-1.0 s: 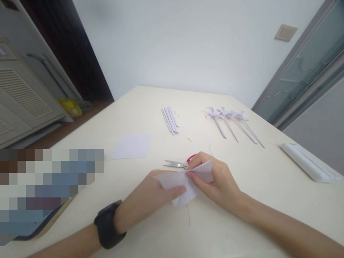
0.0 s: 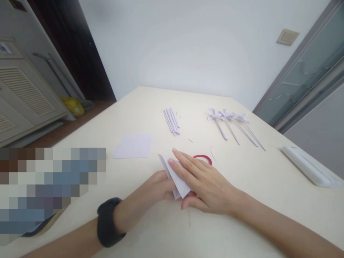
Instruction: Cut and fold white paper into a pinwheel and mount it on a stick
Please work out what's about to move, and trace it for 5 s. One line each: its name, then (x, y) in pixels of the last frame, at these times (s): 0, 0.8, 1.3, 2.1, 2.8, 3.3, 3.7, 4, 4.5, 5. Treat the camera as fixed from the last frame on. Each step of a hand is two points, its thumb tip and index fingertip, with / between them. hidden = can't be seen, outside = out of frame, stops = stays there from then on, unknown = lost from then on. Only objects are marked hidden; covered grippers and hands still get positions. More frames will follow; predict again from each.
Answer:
square white paper sheet: (175, 177) (181, 174) (189, 169) (189, 169) (189, 169) (189, 169) (189, 168) (189, 167) (190, 168) (186, 160)
left hand: (191, 182)/(197, 180) (191, 184)/(196, 177) (186, 189)/(191, 184) (188, 188)/(190, 190) (188, 188)/(190, 195) (189, 186)/(190, 194) (186, 185)/(187, 194) (184, 183)/(187, 191) (182, 184)/(185, 194) (178, 177)/(182, 185)
right hand: (180, 215)/(172, 163) (186, 186)/(183, 170) (190, 174)/(194, 175) (189, 175)/(194, 174) (189, 174)/(199, 174) (189, 175)/(197, 175) (189, 177)/(195, 174) (198, 164)/(198, 168) (197, 163)/(203, 167) (197, 160)/(202, 166)

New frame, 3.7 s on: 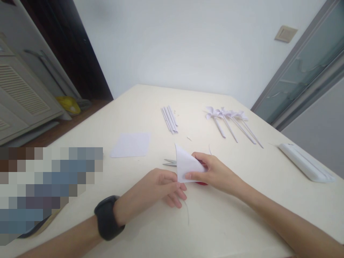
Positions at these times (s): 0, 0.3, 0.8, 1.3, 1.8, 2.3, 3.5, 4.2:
square white paper sheet: (187, 166) (187, 165) (188, 166) (184, 159) (183, 157) (181, 152) (191, 172) (195, 179)
left hand: (184, 183)/(186, 192) (182, 181)/(185, 189) (180, 182)/(183, 192) (176, 176)/(180, 183) (176, 174)/(181, 182) (176, 169)/(179, 176) (180, 188)/(181, 200) (179, 192)/(182, 204)
right hand: (187, 175)/(193, 172) (196, 162)/(196, 166) (195, 161)/(201, 164) (195, 158)/(200, 164) (196, 157)/(202, 163) (200, 153)/(201, 158) (195, 156)/(204, 170) (192, 161)/(198, 172)

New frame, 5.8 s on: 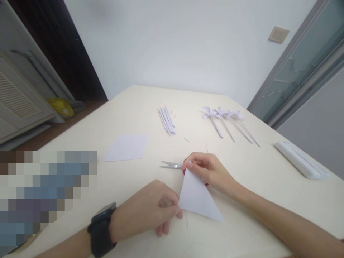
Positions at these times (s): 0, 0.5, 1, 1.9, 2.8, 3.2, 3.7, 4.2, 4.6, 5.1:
square white paper sheet: (196, 196) (195, 185) (182, 173) (177, 171) (188, 162) (182, 169) (182, 171) (183, 172) (185, 172) (198, 157)
left hand: (178, 209)/(181, 223) (179, 198)/(182, 211) (169, 165)/(168, 179) (181, 182)/(187, 177) (178, 179)/(183, 164) (184, 186)/(188, 171) (181, 184)/(183, 167) (180, 182)/(181, 170) (181, 183)/(183, 170) (172, 170)/(169, 162)
right hand: (189, 163)/(185, 172) (190, 159)/(188, 167) (191, 161)/(196, 178) (182, 184)/(185, 194) (189, 180)/(193, 196) (187, 188)/(187, 202) (188, 191)/(187, 204) (183, 188)/(183, 201) (185, 188)/(187, 201) (195, 169)/(200, 190)

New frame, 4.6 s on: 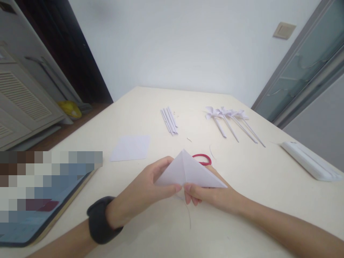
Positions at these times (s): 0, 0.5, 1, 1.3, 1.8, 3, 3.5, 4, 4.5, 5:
square white paper sheet: (187, 172) (201, 157) (212, 147) (190, 167) (182, 166) (167, 164) (162, 156) (180, 184) (174, 178) (169, 178)
red-handled scissors: (200, 159) (200, 159) (200, 159) (200, 159) (200, 159) (200, 159) (200, 159) (200, 159) (200, 159) (190, 170)
left hand: (183, 183)/(185, 170) (175, 170)/(172, 163) (173, 164)/(172, 158) (187, 182)/(187, 197) (179, 181)/(174, 193) (174, 176)/(157, 194) (168, 167)/(151, 188) (187, 191)/(190, 184) (179, 173)/(188, 165) (178, 170)/(182, 162)
right hand: (188, 188)/(189, 202) (198, 170)/(202, 191) (204, 161)/(208, 183) (187, 182)/(186, 201) (185, 180)/(193, 199) (189, 178)/(196, 188) (204, 152)/(213, 160) (195, 166)/(198, 171) (188, 178)/(196, 186) (194, 170)/(191, 169)

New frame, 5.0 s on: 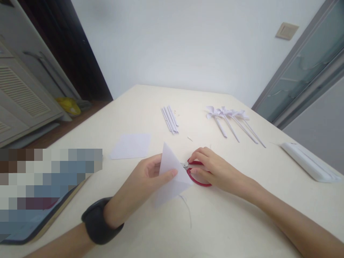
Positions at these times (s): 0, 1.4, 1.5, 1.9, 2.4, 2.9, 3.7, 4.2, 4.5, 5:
square white paper sheet: (171, 178) (164, 172) stops
red-handled scissors: (192, 169) (196, 176) (196, 176) (198, 177) (198, 177) (198, 177) stops
left hand: (180, 169)/(183, 162) (169, 160)/(171, 152) (169, 161)/(171, 150) (169, 161)/(171, 147) (169, 164)/(175, 152) (169, 164)/(174, 150) (170, 162)/(174, 150) (170, 162)/(175, 150) (170, 161)/(175, 149) (164, 156)/(173, 146)
right hand: (196, 170)/(192, 168) (190, 185)/(195, 177) (190, 185)/(195, 178) (193, 184)/(196, 181) (191, 185)/(193, 182) (190, 182)/(194, 182) (189, 182)/(195, 184) (189, 183)/(195, 184) stops

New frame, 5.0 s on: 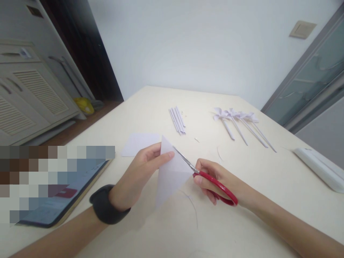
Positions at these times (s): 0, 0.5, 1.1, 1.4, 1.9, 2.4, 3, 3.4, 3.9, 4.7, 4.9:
square white paper sheet: (172, 172) (171, 173) (176, 179) (177, 181) (176, 181) (177, 181) (178, 183) (183, 185) (183, 188) stops
left hand: (174, 155)/(181, 146) (174, 151)/(180, 144) (181, 160)/(188, 154) (182, 161)/(188, 156) (182, 161)/(189, 155) (183, 161)/(189, 157) (176, 153)/(179, 165) (178, 157)/(181, 169) (181, 160)/(184, 172) (180, 159)/(179, 172) (181, 161)/(180, 174)
right hand: (195, 181)/(203, 182) (197, 180)/(204, 185) (195, 181)/(201, 184) (195, 181)/(201, 184) (193, 182)/(200, 185) (193, 184)/(202, 188) (195, 179)/(202, 186) (198, 181)/(203, 188) (196, 182)/(201, 187) (194, 182)/(200, 191) (195, 183)/(200, 192)

